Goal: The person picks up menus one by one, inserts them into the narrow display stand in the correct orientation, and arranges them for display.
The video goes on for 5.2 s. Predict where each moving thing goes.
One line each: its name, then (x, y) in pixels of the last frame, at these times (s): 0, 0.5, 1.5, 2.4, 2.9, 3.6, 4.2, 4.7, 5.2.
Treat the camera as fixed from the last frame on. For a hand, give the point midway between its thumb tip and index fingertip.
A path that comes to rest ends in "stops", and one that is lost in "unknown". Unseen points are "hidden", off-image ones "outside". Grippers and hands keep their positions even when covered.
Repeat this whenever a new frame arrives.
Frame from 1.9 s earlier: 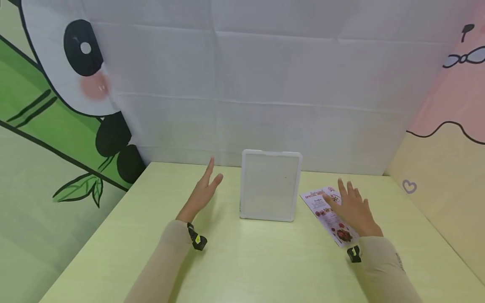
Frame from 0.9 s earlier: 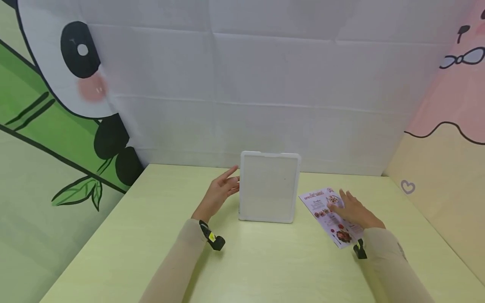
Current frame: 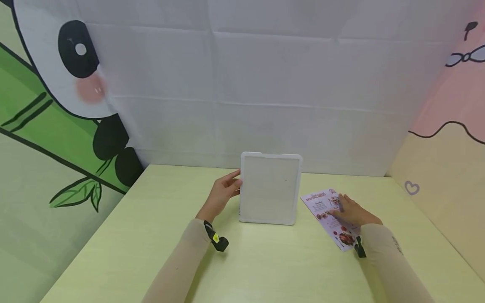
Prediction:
printed special menu sheet: (334, 217) (334, 217) (334, 217) (334, 210) (337, 207) (338, 207) (338, 207) (337, 206) (336, 195)
right hand: (328, 203) (328, 206) (327, 206) (330, 196) (334, 195) (335, 197) (335, 197) (335, 198) (336, 188)

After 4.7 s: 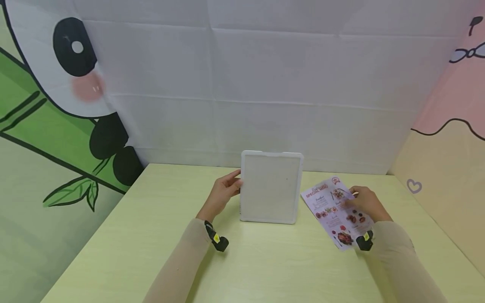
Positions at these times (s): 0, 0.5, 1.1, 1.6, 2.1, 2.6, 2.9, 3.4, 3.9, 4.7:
printed special menu sheet: (338, 210) (338, 200) (334, 194) (333, 199) (333, 190) (334, 175) (336, 166) (338, 158) (340, 147) (345, 125)
right hand: (337, 202) (338, 192) (334, 185) (333, 186) (334, 180) (335, 164) (335, 158) (336, 151) (338, 140) (349, 121)

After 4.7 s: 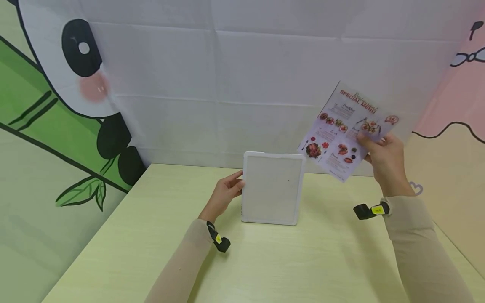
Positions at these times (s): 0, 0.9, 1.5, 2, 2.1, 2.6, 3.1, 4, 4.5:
printed special menu sheet: (348, 133) (336, 124) (325, 122) (315, 124) (312, 123) (305, 120) (300, 121) (302, 112) (300, 112)
right hand: (352, 129) (340, 121) (328, 121) (319, 123) (317, 123) (310, 125) (306, 125) stops

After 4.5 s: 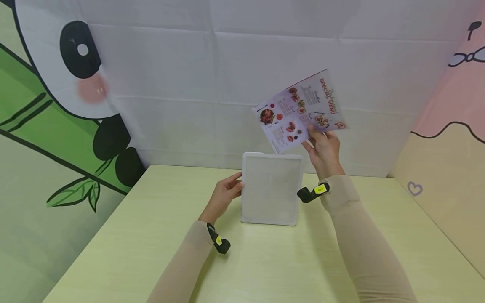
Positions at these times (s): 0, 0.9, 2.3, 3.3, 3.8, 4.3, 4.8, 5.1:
printed special menu sheet: (299, 113) (294, 118) (292, 129) (290, 132) (288, 133) (286, 134) (284, 136) (283, 138)
right hand: (303, 123) (299, 127) (297, 134) (295, 134) (293, 134) (293, 134) (290, 135) (289, 136)

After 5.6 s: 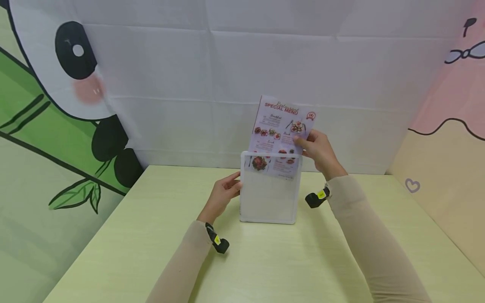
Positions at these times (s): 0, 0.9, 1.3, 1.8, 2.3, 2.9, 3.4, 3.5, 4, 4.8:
printed special menu sheet: (280, 139) (279, 142) (278, 143) (280, 141) (279, 143) (278, 146) (278, 146) (278, 146) (278, 146) (275, 151)

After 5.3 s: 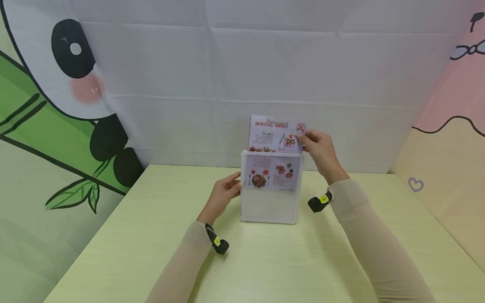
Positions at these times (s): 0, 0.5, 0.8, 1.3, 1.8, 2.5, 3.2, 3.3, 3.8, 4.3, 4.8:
printed special menu sheet: (274, 153) (274, 156) (274, 156) (273, 162) (273, 163) (272, 163) (270, 167) (270, 168) (270, 172) (271, 174) (271, 176)

